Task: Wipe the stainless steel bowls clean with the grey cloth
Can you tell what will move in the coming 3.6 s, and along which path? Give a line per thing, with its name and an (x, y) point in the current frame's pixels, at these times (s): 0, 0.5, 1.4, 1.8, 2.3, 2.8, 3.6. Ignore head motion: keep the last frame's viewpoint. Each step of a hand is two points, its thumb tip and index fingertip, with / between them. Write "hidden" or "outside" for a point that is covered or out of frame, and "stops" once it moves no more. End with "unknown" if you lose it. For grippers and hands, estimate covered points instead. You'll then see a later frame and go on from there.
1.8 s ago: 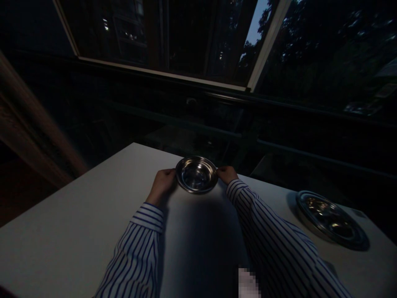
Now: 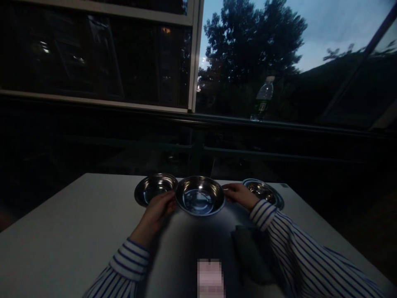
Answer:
small stainless steel bowl: (200, 196) (214, 204) (224, 202) (225, 200) (225, 200) (225, 200) (216, 202)
grey cloth: (251, 252) (251, 252) (250, 254) (246, 239) (236, 235) (228, 228) (240, 204)
left hand: (177, 194)/(178, 193) (197, 202)/(196, 197) (207, 203)/(205, 199) (239, 255)/(239, 217) (222, 218)/(221, 218) (217, 204)/(210, 198) (201, 203)/(197, 199)
right hand: (222, 192)/(218, 190) (233, 208)/(228, 205) (261, 231)/(254, 224) (263, 222)/(250, 213) (256, 212)/(251, 206) (242, 213)/(230, 205) (243, 209)/(239, 193)

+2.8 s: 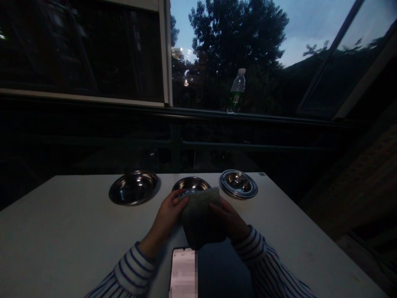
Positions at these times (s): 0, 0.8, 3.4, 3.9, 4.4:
grey cloth: (203, 218) (217, 194) (190, 206) stops
left hand: (189, 196)/(186, 190) (180, 197)/(178, 193) unknown
right hand: (211, 202)/(203, 195) (218, 199)/(215, 184) (183, 228)/(178, 214) stops

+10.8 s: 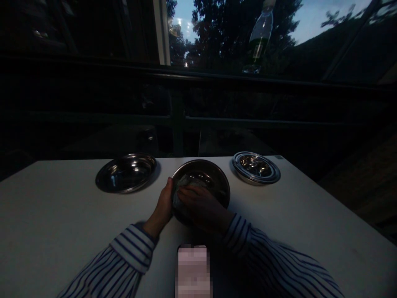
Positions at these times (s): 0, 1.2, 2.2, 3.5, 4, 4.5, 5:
small stainless steel bowl: (201, 189) (193, 185) hidden (194, 184) stops
grey cloth: (186, 189) (187, 203) (192, 201) (191, 200) (186, 202) (189, 203) (185, 201)
left hand: (171, 177)/(186, 179) (164, 175)/(179, 174) unknown
right hand: (186, 209)/(176, 196) (187, 225)/(177, 210) (190, 225)/(181, 208) (191, 224)/(180, 207) (187, 227)/(178, 206) (189, 226)/(181, 210) (186, 225)/(179, 207)

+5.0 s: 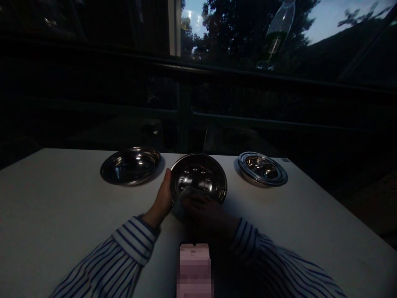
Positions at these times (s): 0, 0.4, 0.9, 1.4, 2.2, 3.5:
grey cloth: (188, 197) (187, 196) (193, 194) (199, 196) (192, 190) (194, 199)
right hand: (188, 221)/(181, 203) (186, 215)/(180, 200) (188, 215)/(182, 206) (192, 210)/(188, 205) (193, 207)/(186, 197) (190, 219)/(184, 205)

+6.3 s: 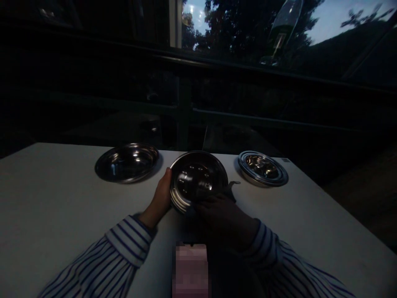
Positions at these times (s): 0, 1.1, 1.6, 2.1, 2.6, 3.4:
grey cloth: (208, 204) (203, 204) (199, 203) (188, 203) (204, 208) (207, 207)
right hand: (196, 221)/(189, 211) (192, 224)/(187, 213) (191, 223)/(184, 211) (189, 224)/(182, 210) (195, 228)/(191, 222) (194, 227)/(188, 217)

